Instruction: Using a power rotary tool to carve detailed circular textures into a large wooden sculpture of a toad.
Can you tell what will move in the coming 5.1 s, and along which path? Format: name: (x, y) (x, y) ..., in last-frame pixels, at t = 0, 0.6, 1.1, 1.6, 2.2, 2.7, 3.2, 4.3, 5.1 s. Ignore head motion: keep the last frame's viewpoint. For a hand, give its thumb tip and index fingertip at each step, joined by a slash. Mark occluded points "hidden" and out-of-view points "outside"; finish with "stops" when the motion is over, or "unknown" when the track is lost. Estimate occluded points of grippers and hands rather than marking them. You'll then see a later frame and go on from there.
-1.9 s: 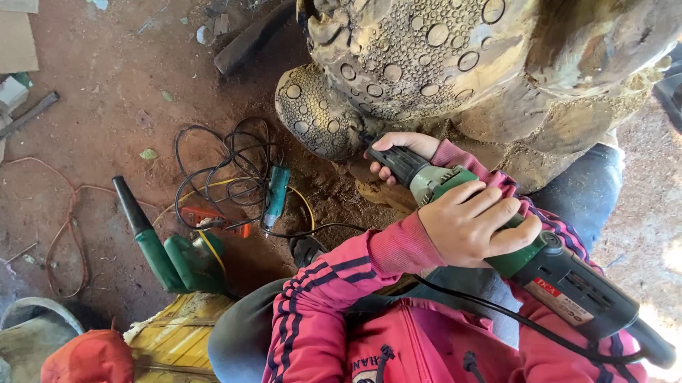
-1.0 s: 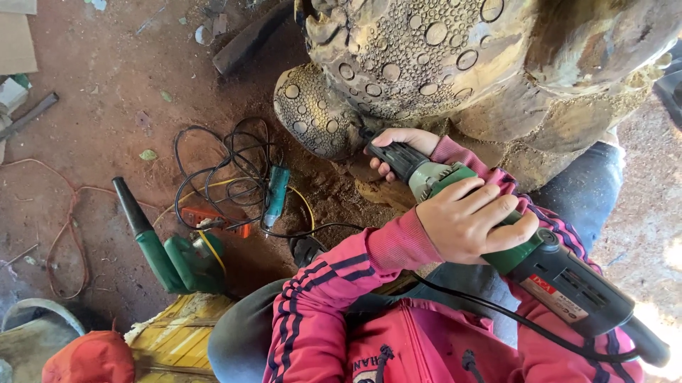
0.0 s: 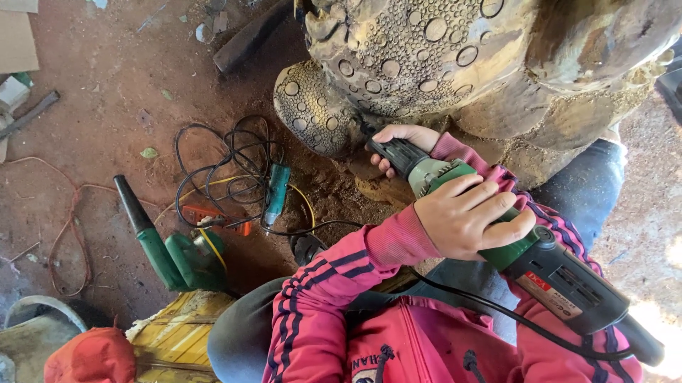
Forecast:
left hand: (518, 243)/(529, 220) (506, 235)/(525, 212) (502, 241)/(520, 220) (508, 240)/(527, 220) (507, 236)/(525, 218) (513, 242)/(530, 223) (510, 246)/(524, 224) (506, 243)/(523, 224) (505, 256)/(521, 226)
right hand: (377, 137)/(375, 148) (377, 136)/(376, 148) (378, 137)/(378, 149) (375, 143)/(375, 154) (374, 142)/(375, 154) (372, 149)/(374, 159) (372, 149)/(374, 160) (372, 148)/(377, 162) (377, 156)/(379, 167)

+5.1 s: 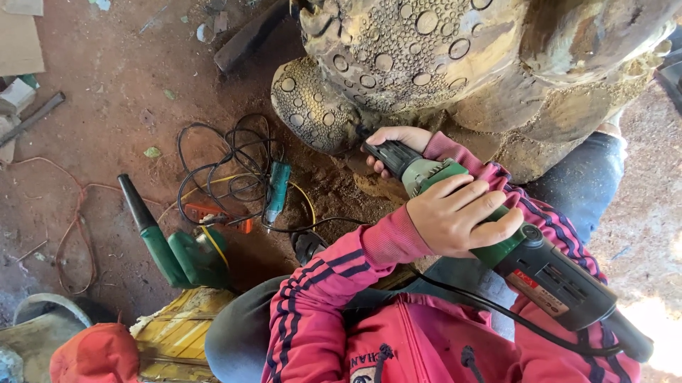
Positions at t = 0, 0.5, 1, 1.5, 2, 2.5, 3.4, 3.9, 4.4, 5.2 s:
left hand: (503, 247)/(519, 217) (510, 245)/(521, 216) (498, 239)/(520, 212) (501, 249)/(519, 218) (489, 238)/(510, 216) (512, 243)/(525, 220) (501, 240)/(516, 212) stops
right hand: (377, 151)/(378, 162) (376, 144)/(379, 157) (370, 134)/(375, 149) (378, 149)/(384, 165) (374, 147)/(380, 165) (370, 150)/(374, 166) (375, 148)/(380, 163) (375, 146)/(376, 159) (370, 156)/(380, 173) (373, 161)/(381, 173)

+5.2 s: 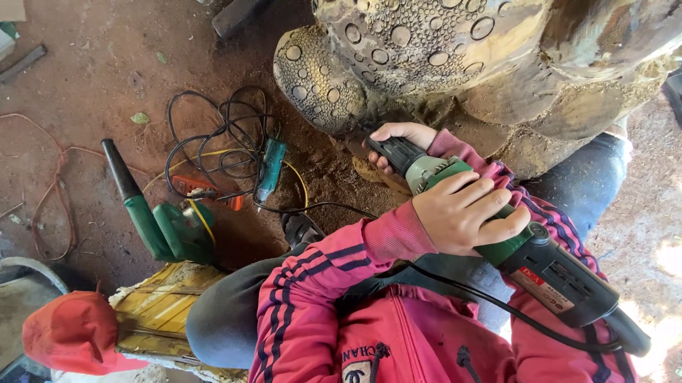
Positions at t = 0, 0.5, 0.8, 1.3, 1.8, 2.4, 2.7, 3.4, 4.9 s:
green and black rotary grinder: (497, 237) (500, 235) (499, 236) (497, 238) (496, 242) (497, 241) (497, 242) (465, 255) (450, 256)
left hand: (506, 234)/(526, 213) (511, 233)/(531, 212) (508, 229)/(527, 212) (507, 237)/(520, 218) (507, 238)/(519, 222) (505, 233)/(525, 217) (511, 241)/(524, 218) (486, 269)/(499, 255) (460, 275)/(471, 269)
right hand: (379, 143)/(386, 156) (371, 138)/(374, 154) (371, 138)/(376, 153) (369, 138)/(373, 153) (365, 140)/(375, 157) (360, 141)/(370, 156) (361, 145)/(369, 162) (360, 144)/(360, 157) (379, 150)/(382, 156)

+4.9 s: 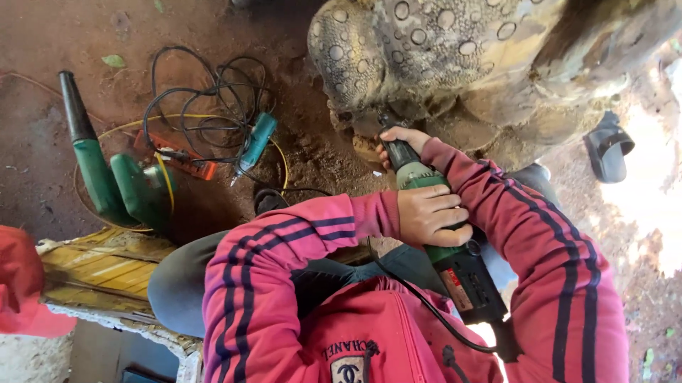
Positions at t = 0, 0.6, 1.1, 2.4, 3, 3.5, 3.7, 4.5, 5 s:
green and black rotary grinder: (442, 232) (437, 232) (446, 216) (439, 212) stops
left hand: (466, 232)/(474, 229) (469, 238)/(470, 238) (475, 227)/(480, 228) (469, 214)/(471, 215) (468, 211)/(468, 214) (473, 214)/(474, 216) stops
right hand: (381, 138)/(382, 145) (364, 156)/(368, 157) (371, 145)/(377, 145) stops

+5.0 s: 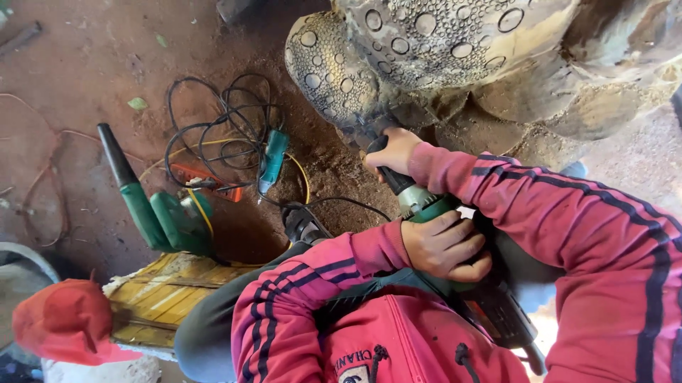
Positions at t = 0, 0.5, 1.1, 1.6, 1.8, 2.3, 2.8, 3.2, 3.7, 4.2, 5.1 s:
right hand: (367, 169)/(375, 161) (368, 164)/(378, 154) (368, 165)/(376, 155) (364, 169)/(371, 159) (364, 168)/(372, 158) (365, 169)/(372, 160) (365, 172)/(371, 161) (366, 170)/(376, 160) (365, 169)/(375, 159) (353, 174)/(378, 147) (358, 175)/(373, 160)

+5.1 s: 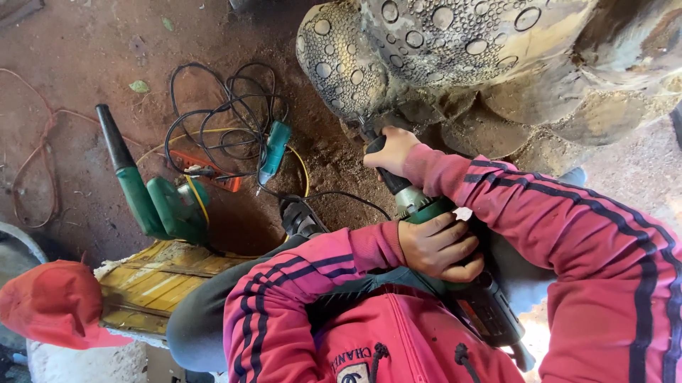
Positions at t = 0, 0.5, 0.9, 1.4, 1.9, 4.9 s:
green and black rotary grinder: (443, 242) (441, 242) (442, 243) (441, 243) (439, 243) (457, 258)
right hand: (363, 170)/(378, 156) (359, 163)/(377, 147) (363, 163)/(381, 147) (366, 160)/(382, 146) (362, 159)/(380, 148) (386, 180)/(394, 169)

